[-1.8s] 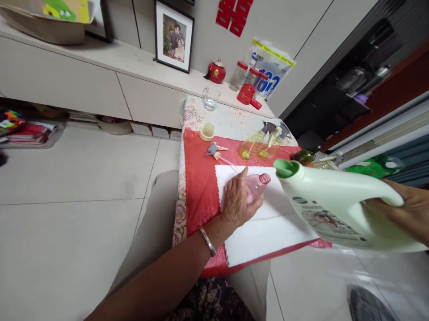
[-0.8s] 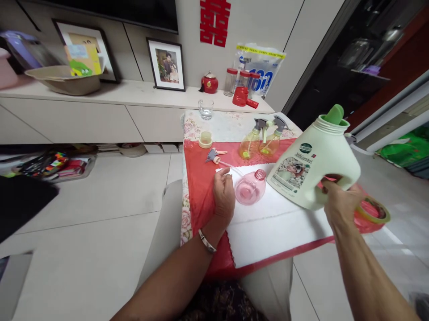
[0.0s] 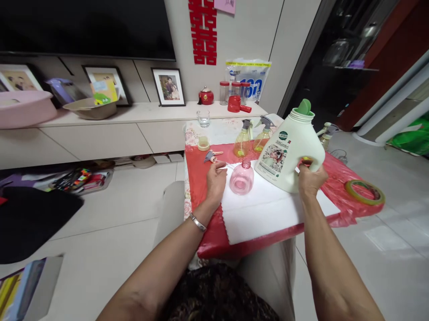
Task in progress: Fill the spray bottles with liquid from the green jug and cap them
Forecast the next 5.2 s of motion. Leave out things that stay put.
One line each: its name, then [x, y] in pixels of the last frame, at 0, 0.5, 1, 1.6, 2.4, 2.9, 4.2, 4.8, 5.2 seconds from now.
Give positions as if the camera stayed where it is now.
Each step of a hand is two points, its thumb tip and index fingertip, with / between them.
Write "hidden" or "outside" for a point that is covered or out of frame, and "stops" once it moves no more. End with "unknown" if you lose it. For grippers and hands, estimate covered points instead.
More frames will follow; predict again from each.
pale green detergent jug: [290, 153] [290, 153] [289, 154] [278, 147] stops
grey spray head with pink trigger: [212, 157] [210, 156] [214, 153] [207, 156] [255, 141] [311, 125] [252, 156] [255, 159] [258, 161]
left hand: [224, 171]/[224, 164] [208, 160]/[210, 156] [213, 160]/[217, 163] [204, 149]/[204, 147] [275, 226]/[272, 207] [230, 197]/[232, 188] [247, 167]/[243, 156] [246, 165]/[245, 159] [246, 165]/[246, 160]
right hand: [302, 158]/[305, 158] [303, 159]/[305, 161] [303, 160]/[306, 162] [299, 171]/[314, 164] unknown

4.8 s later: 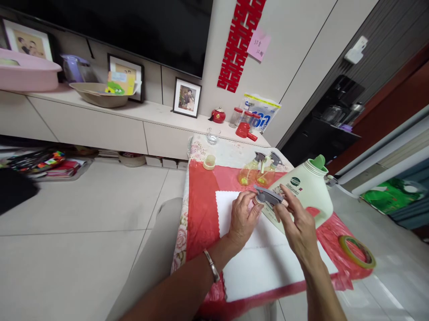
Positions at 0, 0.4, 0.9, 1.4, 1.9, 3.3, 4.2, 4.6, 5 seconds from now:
grey spray head with pink trigger: [267, 197] [267, 198] [264, 199] [262, 200] [260, 200] [259, 194] stops
left hand: [259, 202]/[258, 196] [259, 202]/[258, 197] [257, 202]/[257, 191] [261, 206]/[258, 199] [256, 202]/[258, 197] [252, 201]/[256, 198] [250, 206]/[257, 199] stops
right hand: [279, 204]/[281, 186] [269, 204]/[262, 197] [264, 206]/[255, 196] unknown

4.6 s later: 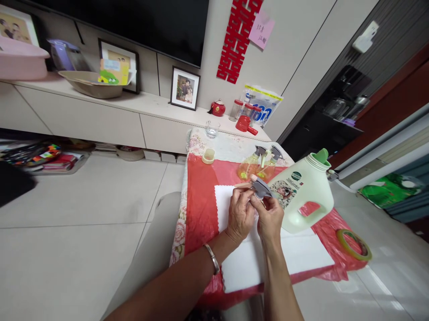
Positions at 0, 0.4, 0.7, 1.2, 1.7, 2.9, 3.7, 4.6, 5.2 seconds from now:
clear pink bottle: hidden hidden hidden hidden hidden [253, 209] [261, 200] [266, 195] [401, 209]
grey spray head with pink trigger: [259, 188] [260, 189] [260, 189] [260, 188] [259, 188] [259, 188] [289, 174] [300, 174] outside
left hand: [250, 202]/[257, 192] [250, 201]/[257, 193] [251, 201]/[257, 192] [250, 201]/[256, 193] [251, 201]/[253, 191] [249, 201]/[251, 190] [245, 193]/[251, 191] [255, 202]/[262, 191] [254, 203]/[257, 197]
right hand: [253, 197]/[258, 193] [259, 198]/[257, 195] [253, 198]/[258, 193] [253, 197]/[256, 194] [253, 197]/[258, 193] [252, 199]/[255, 195] [282, 183]/[283, 180] [289, 183]/[287, 175] outside

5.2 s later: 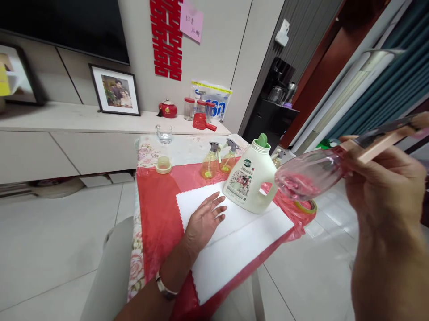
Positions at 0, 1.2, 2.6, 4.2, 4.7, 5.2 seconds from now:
clear pink bottle: [308, 175] [286, 178] hidden hidden hidden hidden
grey spray head with pink trigger: [385, 136] [291, 166] stops
clear yellow bottle: [209, 166] [209, 166] [211, 192] hidden [224, 207] [221, 201]
grey spray head with pale yellow trigger: [215, 148] [215, 148] [213, 169] [213, 169] [221, 112] [172, 193]
left hand: [214, 201]/[218, 194] [214, 200]/[217, 194] [214, 204]/[193, 185] unknown
right hand: [340, 151]/[348, 144] [304, 166]/[308, 165] [204, 171]/[206, 164] [203, 182]/[208, 174] [206, 125]/[211, 117] [167, 194]/[169, 188]

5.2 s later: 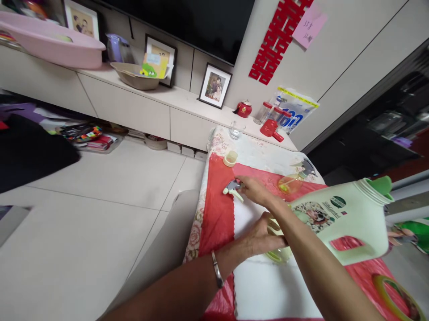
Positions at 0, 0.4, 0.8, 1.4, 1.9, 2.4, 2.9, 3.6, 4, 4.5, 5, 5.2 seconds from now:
pale green detergent jug: [340, 221] [340, 221] [340, 221] [342, 224] [403, 265] [400, 274] [389, 269] [388, 264] [391, 264] [389, 262] stops
clear yellow bottle: [276, 221] [273, 215] [270, 209] [271, 213] [273, 213] stops
right hand: [230, 187]/[232, 182] [284, 182]/[283, 166] [366, 243]/[384, 233] [362, 229]/[358, 234] outside outside/[420, 244] [428, 268]/[411, 242] [427, 261]/[412, 236] [427, 250]/[410, 230] outside/[415, 228] outside/[419, 229] outside/[415, 228]

